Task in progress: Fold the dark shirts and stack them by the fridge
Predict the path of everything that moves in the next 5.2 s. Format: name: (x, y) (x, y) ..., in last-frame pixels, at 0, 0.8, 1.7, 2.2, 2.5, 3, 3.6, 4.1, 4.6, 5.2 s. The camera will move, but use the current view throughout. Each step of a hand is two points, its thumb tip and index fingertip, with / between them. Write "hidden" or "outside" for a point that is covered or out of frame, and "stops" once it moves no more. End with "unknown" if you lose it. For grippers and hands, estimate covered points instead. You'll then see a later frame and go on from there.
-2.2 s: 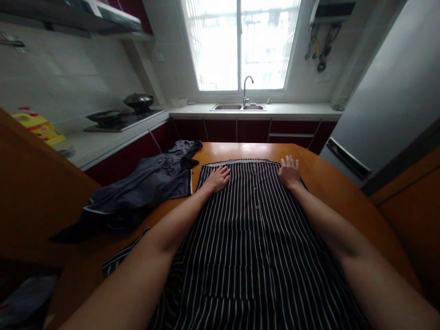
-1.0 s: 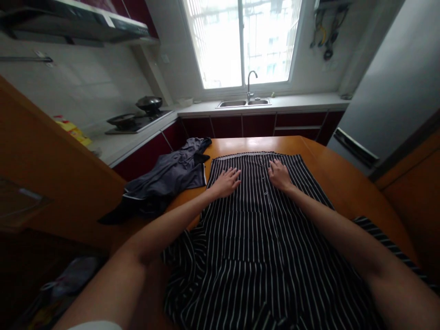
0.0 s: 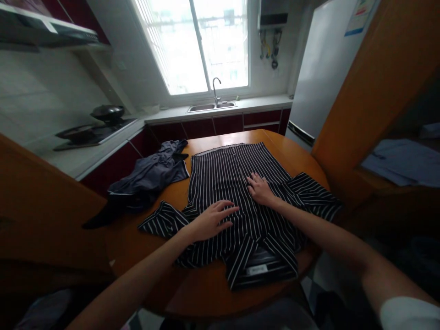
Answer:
black shirt with white stripes: (237, 197) (244, 204) (244, 205) (242, 202) (238, 201) (239, 196) stops
left hand: (230, 222)/(239, 208) (185, 264)/(204, 248) (183, 241)/(180, 232) (183, 233)/(180, 220) (230, 278)/(238, 274) (234, 262)/(241, 260) (291, 264)/(297, 267) (288, 256)/(298, 240) (292, 273)/(303, 255) (295, 271)/(300, 272)
right hand: (249, 187)/(247, 179) (239, 290)/(234, 282) (240, 280)/(230, 278) (250, 271)/(239, 269) (311, 214)/(307, 209) (318, 208)/(318, 211) (319, 202)/(318, 204) (317, 185)/(319, 186) (320, 182)/(320, 177) (307, 218)/(303, 207)

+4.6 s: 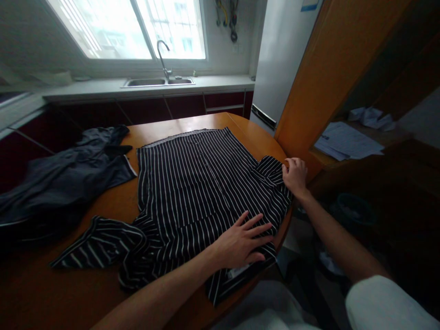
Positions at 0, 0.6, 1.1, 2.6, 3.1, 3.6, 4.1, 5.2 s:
black shirt with white stripes: (201, 192) (202, 195) (203, 198) (215, 199) (215, 199) (215, 203) (211, 203) (211, 202)
left hand: (266, 261)/(274, 240) (268, 259)/(272, 257) (251, 227)/(251, 209) (159, 221)/(168, 208) (175, 301)/(182, 288) (139, 283)/(144, 285) (145, 283)/(151, 286) (203, 305)/(209, 291)
right hand: (283, 166)/(283, 161) (274, 202)/(270, 192) (262, 221)/(258, 205) (253, 215)/(251, 201) (256, 215)/(254, 202) (220, 297)/(213, 295) (224, 296)/(216, 307) (268, 223)/(259, 213)

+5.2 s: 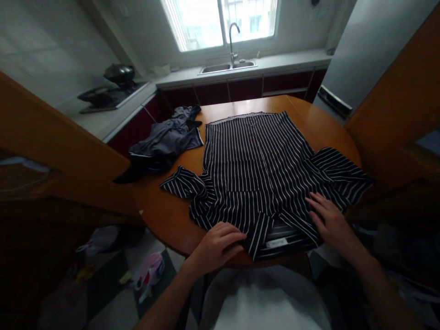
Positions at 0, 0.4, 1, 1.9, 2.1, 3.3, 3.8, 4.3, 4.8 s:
left hand: (241, 245)/(246, 238) (179, 175)/(179, 175) (189, 166)/(180, 176) (237, 153)/(239, 153) (217, 148)/(220, 151) (214, 168)/(212, 173) (213, 166)/(214, 163) (211, 229)/(216, 211) (205, 218)/(210, 217)
right hand: (312, 212)/(304, 199) (281, 177)/(273, 172) (252, 161)/(248, 163) (261, 141)/(247, 157) (252, 161)/(250, 163) (260, 168)/(262, 167) (262, 158)/(263, 159) (260, 151)/(260, 147) (265, 161)/(260, 152)

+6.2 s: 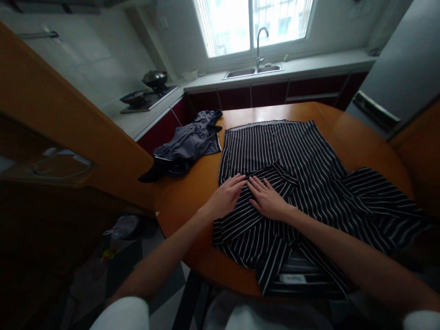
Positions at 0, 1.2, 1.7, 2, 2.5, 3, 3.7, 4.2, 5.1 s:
left hand: (241, 191)/(251, 183) (228, 181)/(226, 181) (226, 178)/(222, 183) (231, 173)/(236, 168) (250, 188)/(253, 175) (240, 233)/(252, 215) (222, 243)/(230, 226) (212, 240)/(226, 223) (241, 226)/(244, 204)
right hand: (250, 199)/(246, 184) (287, 171)/(289, 170) (285, 174)/(284, 176) (283, 168)/(280, 166) (262, 186)/(262, 171) stops

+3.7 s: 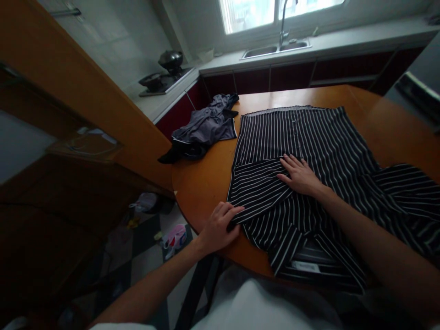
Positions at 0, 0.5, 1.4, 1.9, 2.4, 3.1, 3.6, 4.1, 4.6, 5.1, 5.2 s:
black shirt with white stripes: (302, 174) (302, 174) (301, 175) (293, 168) stops
left hand: (235, 224)/(244, 209) (225, 220)/(240, 206) (254, 211)/(258, 190) (270, 168)/(276, 157) (269, 168)/(274, 157) (265, 162)/(269, 152) (270, 172)/(275, 161) unknown
right hand: (278, 174)/(279, 159) (278, 174)/(279, 159) (278, 175)/(278, 161) (277, 174)/(277, 159) (276, 175)/(277, 160) (282, 162)/(280, 154) (286, 164)/(289, 154) (289, 160)/(293, 146) (278, 168)/(280, 156) (294, 151)/(294, 142) (304, 151)/(302, 142)

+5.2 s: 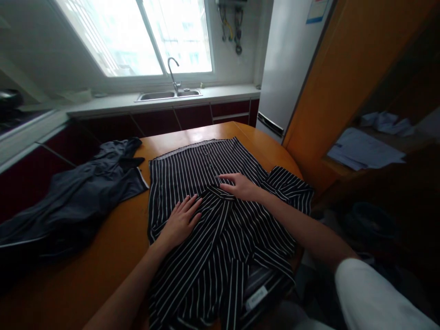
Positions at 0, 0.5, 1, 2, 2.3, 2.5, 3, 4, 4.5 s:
black shirt with white stripes: (213, 208) (213, 209) (213, 211) (215, 213) (216, 213) stops
left hand: (200, 214)/(202, 200) (200, 213)/(203, 199) (200, 214)/(203, 200) (206, 219)/(213, 207) (210, 223)/(218, 209) (211, 223)/(219, 211) (217, 226)/(224, 208) (216, 223)/(222, 208) (215, 224)/(218, 203)
right hand: (220, 186)/(216, 177) (291, 208)/(270, 191) (285, 183)/(278, 177) (254, 187)/(248, 181) (261, 180)/(258, 176) (263, 173)/(262, 173) (269, 172)/(266, 171) (228, 196)/(227, 191) (227, 188)/(230, 186)

